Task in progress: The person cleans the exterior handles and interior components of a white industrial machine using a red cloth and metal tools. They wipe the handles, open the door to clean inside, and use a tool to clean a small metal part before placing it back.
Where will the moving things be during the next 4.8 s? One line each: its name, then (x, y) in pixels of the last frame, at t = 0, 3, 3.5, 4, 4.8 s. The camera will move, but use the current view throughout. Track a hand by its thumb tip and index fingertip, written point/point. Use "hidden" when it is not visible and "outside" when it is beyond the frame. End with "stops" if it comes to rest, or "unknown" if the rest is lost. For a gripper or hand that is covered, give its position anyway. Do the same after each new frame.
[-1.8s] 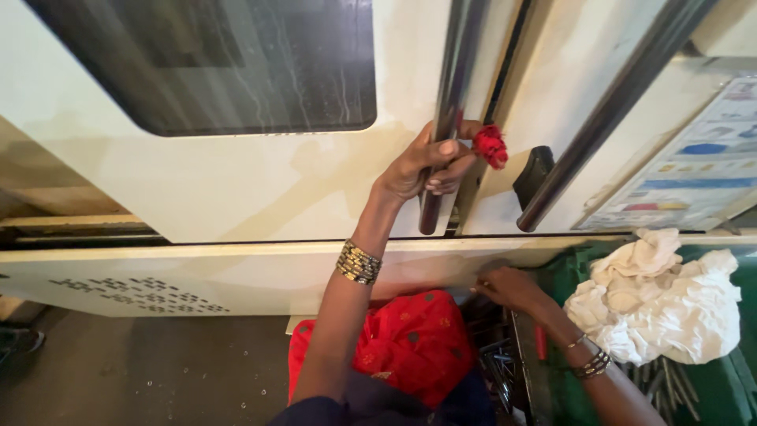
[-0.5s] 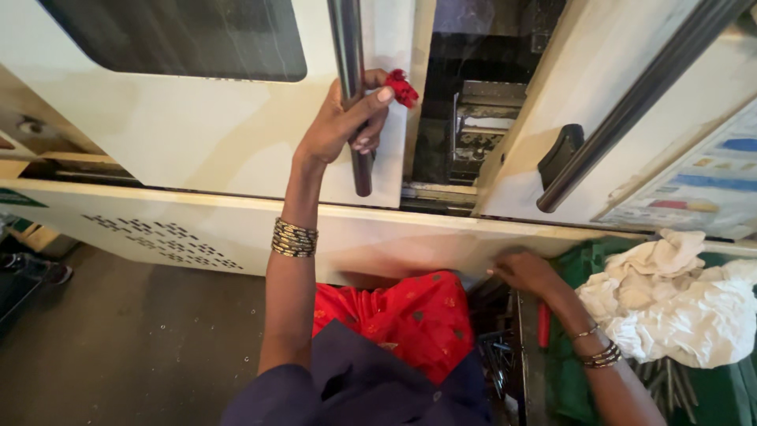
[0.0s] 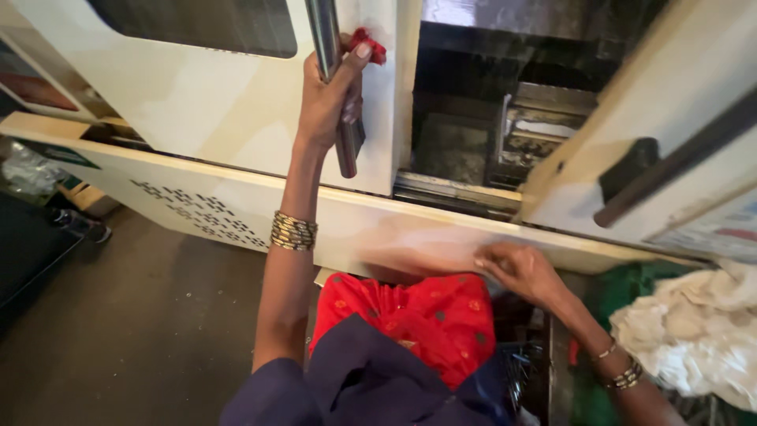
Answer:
white sliding machine door with window: (219, 77) (340, 147) (340, 147) (340, 147) (129, 44)
small red cloth: (367, 46) hidden hidden hidden (247, 49)
plain metal rod: hidden hidden hidden (730, 367) outside
right hand: (483, 260)/(485, 252) outside outside (689, 369)/outside outside

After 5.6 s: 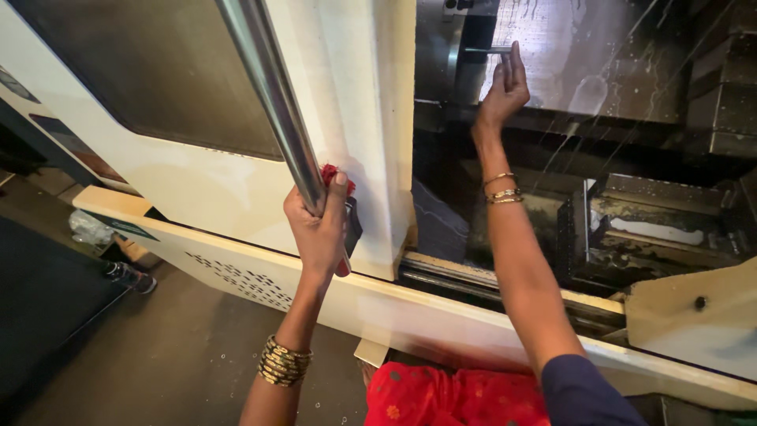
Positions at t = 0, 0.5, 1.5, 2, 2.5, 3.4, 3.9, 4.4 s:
white sliding machine door with window: (225, 166) (226, 171) (241, 180) (341, 203) (385, 213) (550, 266) (471, 244) (471, 244)
small red cloth: (336, 179) (342, 181) (349, 177) (380, 165) (491, 209) (733, 262) (622, 268) (607, 387)
left hand: (342, 174)/(342, 195) (348, 178)/(350, 191) (355, 170)/(353, 170) (387, 153)/(387, 164) (502, 201)/(497, 206) outside/(722, 252) (665, 333)/(618, 269) outside/(601, 380)
right hand: (500, 61)/(517, 40) (492, 80)/(512, 44) (457, 209)/(461, 196) outside outside outside outside unknown

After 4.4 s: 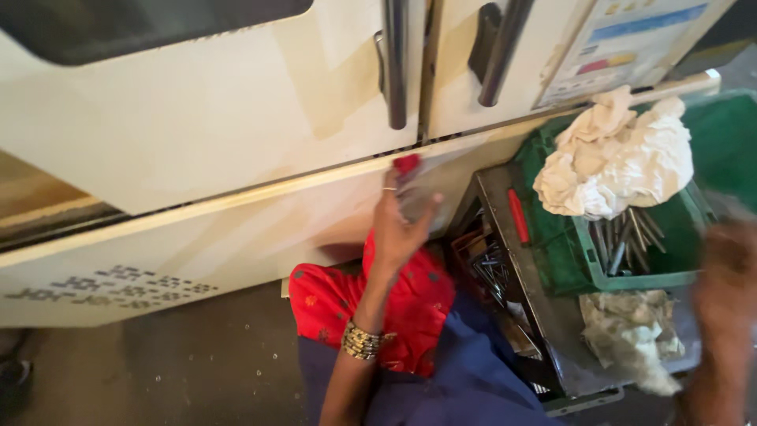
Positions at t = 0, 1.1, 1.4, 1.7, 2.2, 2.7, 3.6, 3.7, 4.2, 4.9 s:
small red cloth: (407, 164) (427, 162) (454, 146) (445, 145) (447, 155) (443, 161) (436, 162) (441, 158) (449, 165) (444, 167)
shiny machined metal rod: hidden (473, 155) (472, 162) (480, 163) (479, 161) (475, 169) (479, 166) (478, 166) (483, 169) (477, 172)
left hand: (437, 197)/(404, 164) (442, 169)/(430, 157) (477, 166)/(457, 142) (478, 170)/(452, 150) (482, 173)/(459, 160) (481, 181)/(453, 170) (479, 185)/(447, 167) (483, 179)/(452, 164) (487, 184)/(460, 175) (481, 187)/(453, 172)

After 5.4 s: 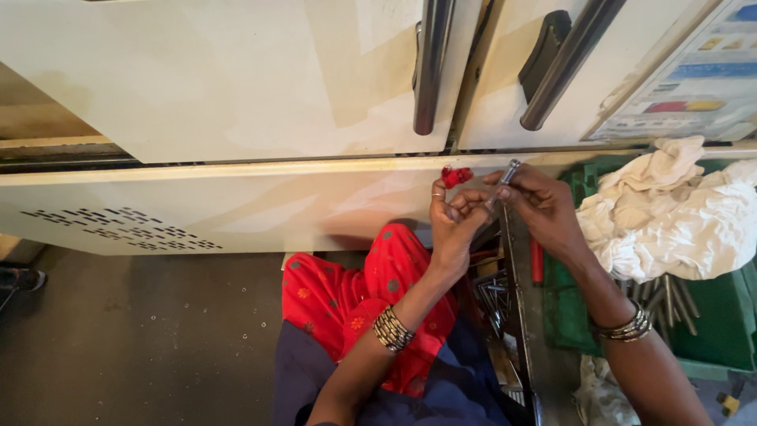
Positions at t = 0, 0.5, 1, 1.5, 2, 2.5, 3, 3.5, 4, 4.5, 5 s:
small red cloth: (455, 176) (465, 183) (462, 185) (465, 180) (462, 190) (462, 190) (463, 185) stops
shiny machined metal rod: (500, 189) (496, 191) (498, 189) (513, 187) (504, 198) (494, 203) (505, 195) (517, 185) (502, 194) stops
left hand: (484, 206)/(459, 179) (485, 205)/(474, 181) (484, 209)/(470, 188) (509, 210)/(474, 182) (502, 214)/(469, 198) (497, 217)/(468, 199) (492, 219)/(469, 196) (500, 208)/(472, 182) (489, 214)/(470, 189) (486, 214)/(469, 190) (507, 212)/(475, 189)
right hand: (501, 191)/(491, 184) (497, 194)/(487, 185) (501, 188)/(494, 181) (514, 187)/(515, 188) (510, 189)/(514, 191) (500, 200)/(501, 197) (515, 189)/(512, 184) (526, 184)/(517, 165) (509, 196)/(499, 179) (514, 189)/(505, 175) (514, 186)/(519, 178)

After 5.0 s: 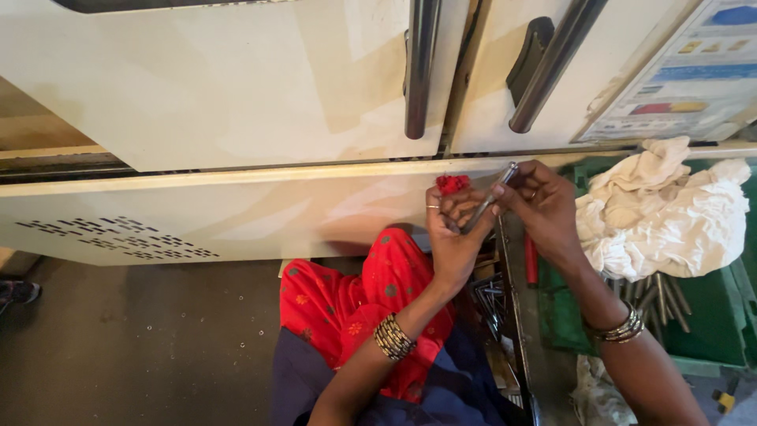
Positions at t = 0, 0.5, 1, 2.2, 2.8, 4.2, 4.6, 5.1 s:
small red cloth: (452, 183) (455, 189) (458, 186) (455, 180) (459, 180) (462, 177) (457, 182) (445, 208)
shiny machined metal rod: (490, 198) (493, 196) (490, 200) (501, 188) (488, 200) (500, 194) (495, 200) (530, 182)
left hand: (496, 211)/(464, 190) (496, 218)/(463, 198) (490, 211)/(461, 197) (482, 209)/(462, 181) (477, 208)/(463, 179) (500, 211)/(471, 186) (493, 215)/(463, 187) (477, 233)/(451, 213)
right hand: (502, 186)/(506, 178) (503, 185)/(510, 180) (497, 193)/(511, 187) (507, 189)/(498, 163) (495, 195)/(490, 171) (507, 184)/(519, 175) (498, 189)/(516, 183) (538, 165)/(553, 166)

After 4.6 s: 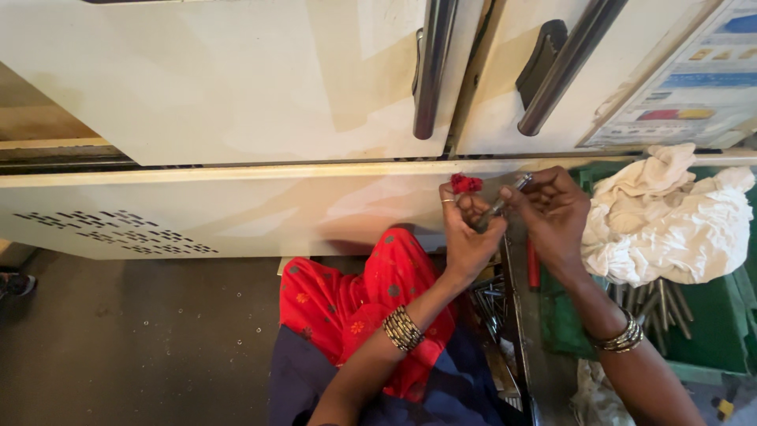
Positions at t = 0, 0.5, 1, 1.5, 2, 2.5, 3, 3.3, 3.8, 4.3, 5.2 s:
small red cloth: (465, 183) (451, 210) (482, 188) (468, 191) (471, 183) (455, 198) (473, 177) (467, 182) (448, 198) (499, 163) (484, 163)
shiny machined metal rod: (503, 202) (539, 186) (518, 201) (515, 198) (518, 194) (510, 200) (524, 187) (521, 187) (558, 177) (527, 203) (548, 186)
left hand: (500, 217)/(470, 188) (483, 236)/(458, 215) (516, 218)/(483, 194) (494, 222)/(469, 195) (504, 216)/(477, 180) (482, 229)/(458, 201) (500, 209)/(476, 178) (497, 212)/(473, 193) (486, 218)/(458, 198) (525, 198)/(495, 165) (514, 201)/(483, 166)
right hand: (507, 191)/(525, 186) (548, 168)/(563, 170) (525, 182)/(548, 185) (524, 183)/(546, 179) (523, 192)/(529, 174) (530, 188)/(534, 168) (531, 186)/(520, 159) (522, 189)/(517, 163) (560, 175)/(571, 159) (535, 208)/(537, 199) (550, 185)/(547, 171)

